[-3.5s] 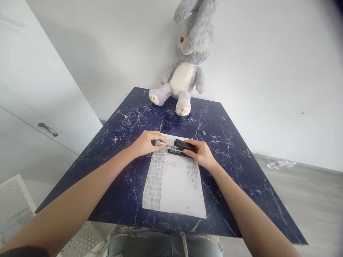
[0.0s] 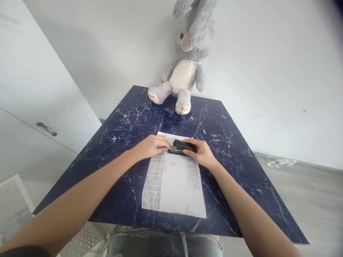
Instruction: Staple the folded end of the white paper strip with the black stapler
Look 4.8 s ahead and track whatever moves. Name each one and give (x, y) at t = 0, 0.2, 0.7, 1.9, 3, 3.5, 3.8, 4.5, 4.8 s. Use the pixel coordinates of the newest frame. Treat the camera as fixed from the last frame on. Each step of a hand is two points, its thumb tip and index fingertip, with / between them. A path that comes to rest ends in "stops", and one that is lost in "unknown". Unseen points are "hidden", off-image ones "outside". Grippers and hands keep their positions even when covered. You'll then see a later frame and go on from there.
silver staple strip: (164, 143) (164, 143) (163, 142) (157, 134) (161, 138) (167, 145) (166, 143) (167, 146) hidden
left hand: (168, 149)/(172, 151) (166, 149)/(171, 151) (170, 145)/(171, 145) (156, 137)/(160, 131) (168, 141)/(169, 138) (169, 149)/(174, 145) (170, 148)/(172, 144) (169, 150)/(172, 146) (168, 149)/(172, 147)

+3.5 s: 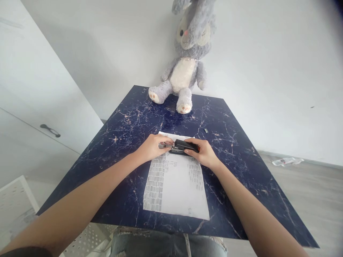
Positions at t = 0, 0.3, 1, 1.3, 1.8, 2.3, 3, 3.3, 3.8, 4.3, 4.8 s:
black stapler: (185, 147) (185, 147) (185, 147) (185, 147) (182, 150) (178, 150) (218, 162) (218, 162) (218, 162) (144, 146) (176, 147)
left hand: (170, 149)/(175, 144) (171, 148)/(174, 144) (170, 150)/(173, 146) (170, 149)/(173, 147) (171, 151)/(174, 144) (161, 132)/(160, 132) (149, 125)/(140, 132) (122, 117)/(116, 124) (107, 113)/(107, 124) (112, 117)/(111, 125) (165, 153)/(168, 135)
right hand: (186, 150)/(183, 144) (186, 150)/(183, 144) (186, 150)/(183, 144) (186, 150)/(183, 144) (185, 153)/(182, 146) (178, 153)/(177, 146) (204, 141)/(203, 131) (182, 135)/(183, 126) (132, 128)/(133, 119) (145, 153)/(138, 142) (190, 149)/(180, 138)

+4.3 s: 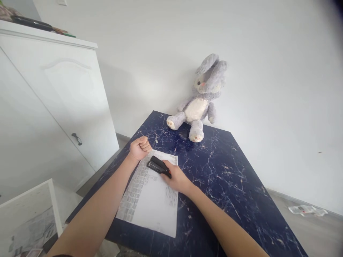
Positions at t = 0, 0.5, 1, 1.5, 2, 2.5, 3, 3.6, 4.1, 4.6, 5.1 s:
black stapler: (159, 167) (189, 173) (189, 172) (189, 167) (191, 172) stops
small block of staples: hidden hidden hidden hidden hidden (197, 171) (225, 163) stops
short silver staple strip: hidden hidden hidden hidden hidden (186, 166) hidden hidden (168, 152) (172, 153) (171, 151)
left hand: (145, 140)/(140, 145) (183, 179)/(185, 161) (178, 153)/(183, 159) (183, 161)/(182, 160) (181, 155)/(182, 150) (184, 167)/(185, 161) (158, 146)/(161, 147) (176, 151)/(176, 155) (173, 149)/(173, 152) (176, 148)/(173, 152) (177, 150)/(174, 152)
right hand: (164, 175)/(160, 163) (207, 179)/(197, 166) (198, 179)/(192, 166) (196, 176)/(186, 171) (191, 176)/(193, 175) (201, 174)/(197, 171) (225, 166)/(226, 162) (196, 173)/(194, 164) (192, 176)/(191, 168) stops

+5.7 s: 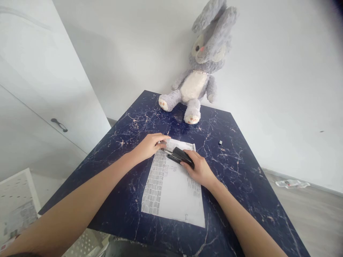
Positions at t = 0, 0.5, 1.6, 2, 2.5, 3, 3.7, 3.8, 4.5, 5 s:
short silver staple strip: (162, 142) (166, 150) (167, 149) (167, 149) (167, 149) (162, 138) (161, 138) (164, 141) (167, 150) hidden
left hand: (168, 145)/(171, 141) (168, 154)/(171, 153) (171, 156)/(172, 152) (170, 157)/(171, 153) (173, 152)/(173, 152) (167, 140)/(166, 136) (166, 141)/(166, 136) (167, 144)/(170, 141) (168, 153)/(173, 151) (166, 155)/(172, 151)

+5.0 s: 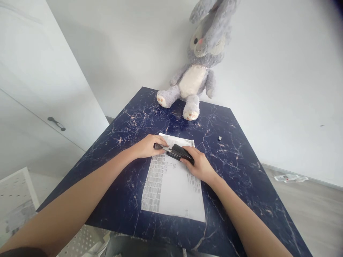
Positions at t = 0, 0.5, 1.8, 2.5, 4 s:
black stapler: (181, 154) (180, 161) (227, 180) (216, 174) (216, 174)
white printed paper sheet: (174, 179) (174, 179) (226, 200) (213, 195) (213, 195)
left hand: (164, 152)/(170, 148) (174, 166)/(178, 154) (167, 141)/(166, 144) (161, 129)/(156, 137) (114, 102)/(113, 120)
right hand: (183, 159)/(181, 149) (182, 165)/(180, 157) (254, 175)/(238, 168) (206, 143)/(208, 134) (188, 146)/(190, 152)

